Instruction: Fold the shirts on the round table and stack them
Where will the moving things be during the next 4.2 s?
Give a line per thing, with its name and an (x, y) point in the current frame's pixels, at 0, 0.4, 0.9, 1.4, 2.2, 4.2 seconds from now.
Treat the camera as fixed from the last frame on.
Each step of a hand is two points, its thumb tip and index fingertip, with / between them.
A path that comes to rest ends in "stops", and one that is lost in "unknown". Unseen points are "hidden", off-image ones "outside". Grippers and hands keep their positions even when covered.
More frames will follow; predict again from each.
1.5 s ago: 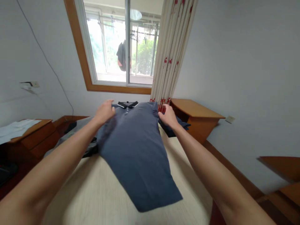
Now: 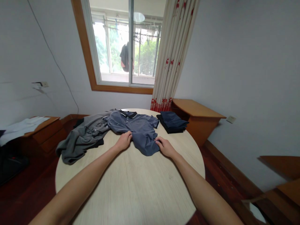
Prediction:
blue-gray polo shirt: (137, 129) (136, 131) (135, 157) (132, 160) stops
left hand: (132, 135)/(133, 138) (119, 129)/(115, 136) (104, 154)/(90, 163) (124, 147)/(123, 141) (129, 155)/(130, 147) (101, 124)/(95, 124)
right hand: (156, 141)/(155, 142) (165, 137)/(164, 138) (179, 160)/(180, 162) (144, 141)/(146, 136) (147, 145)/(149, 139) (159, 128)/(161, 125)

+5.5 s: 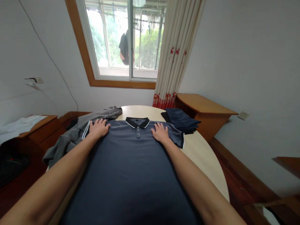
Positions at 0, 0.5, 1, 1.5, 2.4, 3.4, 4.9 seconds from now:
blue-gray polo shirt: (135, 166) (135, 164) (134, 166) (135, 166) (136, 168) (141, 168) (140, 165)
left hand: (109, 124)/(106, 120) (100, 123)/(94, 120) (96, 119)/(93, 122) (113, 123)/(111, 125) (115, 143)/(117, 136) (122, 133)/(118, 127) (124, 133)/(123, 128)
right hand: (153, 129)/(156, 125) (155, 129)/(156, 126) (154, 129)/(155, 127) (154, 130)/(155, 127) (154, 130)/(155, 127) (181, 128)/(184, 126) (156, 131)/(158, 126)

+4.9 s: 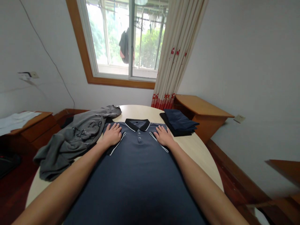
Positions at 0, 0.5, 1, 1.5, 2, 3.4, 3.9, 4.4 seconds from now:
blue-gray polo shirt: (137, 166) (136, 160) (136, 164) (136, 159) (137, 161) (150, 173) (149, 165) (149, 158)
left hand: (121, 132)/(121, 128) (126, 128)/(126, 122) (125, 130)/(122, 124) (126, 129)/(122, 123) (132, 141)/(132, 133) (131, 187)/(133, 167) (119, 123)/(117, 116) (126, 119)/(123, 118)
right hand: (154, 132)/(157, 127) (150, 126)/(151, 122) (152, 129)/(154, 124) (150, 128)/(153, 123) (141, 137)/(142, 131) (150, 159)/(149, 153) (132, 188)/(131, 169) (134, 184)/(130, 172)

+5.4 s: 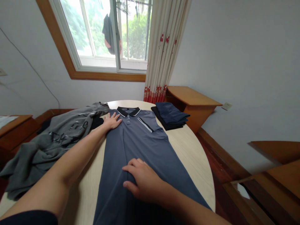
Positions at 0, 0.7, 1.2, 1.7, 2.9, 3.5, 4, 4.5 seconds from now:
blue-gray polo shirt: (138, 155) (135, 153) (135, 159) (137, 158) (130, 155) (127, 152) (128, 147) (128, 146)
left hand: (122, 119)/(119, 115) (119, 179)/(124, 160) (117, 216)/(116, 214) (127, 211)/(133, 182) (148, 201)/(151, 196) (149, 207)/(148, 204) (147, 202)/(142, 202) (148, 201)/(148, 199)
right hand: (123, 186)/(120, 171) (148, 150)/(145, 145) (148, 150)/(146, 147) (167, 150)/(171, 143) (149, 119)/(147, 119) (132, 119)/(133, 115) (133, 114)/(135, 111) (134, 110)/(138, 106)

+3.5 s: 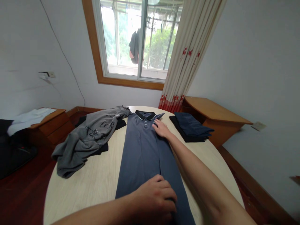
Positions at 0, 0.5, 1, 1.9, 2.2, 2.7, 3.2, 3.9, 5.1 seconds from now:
blue-gray polo shirt: (148, 156) (146, 151) (146, 151) (152, 167) (149, 163) (148, 160) (148, 159) (148, 159) (150, 151)
left hand: (171, 216)/(170, 213) (165, 212)/(161, 211) (168, 211)/(167, 210) (156, 169)/(156, 169) (154, 127)/(154, 126) (156, 126)/(155, 127) (156, 120)/(154, 123) (162, 123)/(160, 123) (159, 121)/(161, 119)
right hand: (152, 125)/(153, 121) (152, 120)/(154, 117) (153, 116)/(156, 113) (160, 143)/(159, 143) (161, 129)/(160, 125) (162, 129)/(161, 124) (162, 130)/(159, 126) (168, 126)/(166, 125) (155, 190)/(150, 164)

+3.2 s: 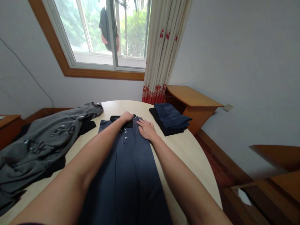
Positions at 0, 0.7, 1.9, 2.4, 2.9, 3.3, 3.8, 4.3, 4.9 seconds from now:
blue-gray polo shirt: (127, 162) (126, 162) (124, 156) (119, 159) (122, 159) (124, 158) (125, 165) (120, 184) (122, 156)
left hand: (133, 115)/(132, 119) (140, 118)/(138, 119) (137, 117)/(140, 113) (132, 115)/(132, 110) (121, 119)/(117, 114) (120, 121)/(118, 116) (84, 190)/(100, 182) outside (95, 150)/(94, 144)
right hand: (139, 127)/(136, 122) (146, 121)/(144, 120) (123, 212)/(119, 176) (121, 201)/(114, 177) (140, 157)/(139, 143) (143, 153)/(140, 141) (156, 160)/(145, 155) (161, 217)/outside (146, 146)/(149, 141)

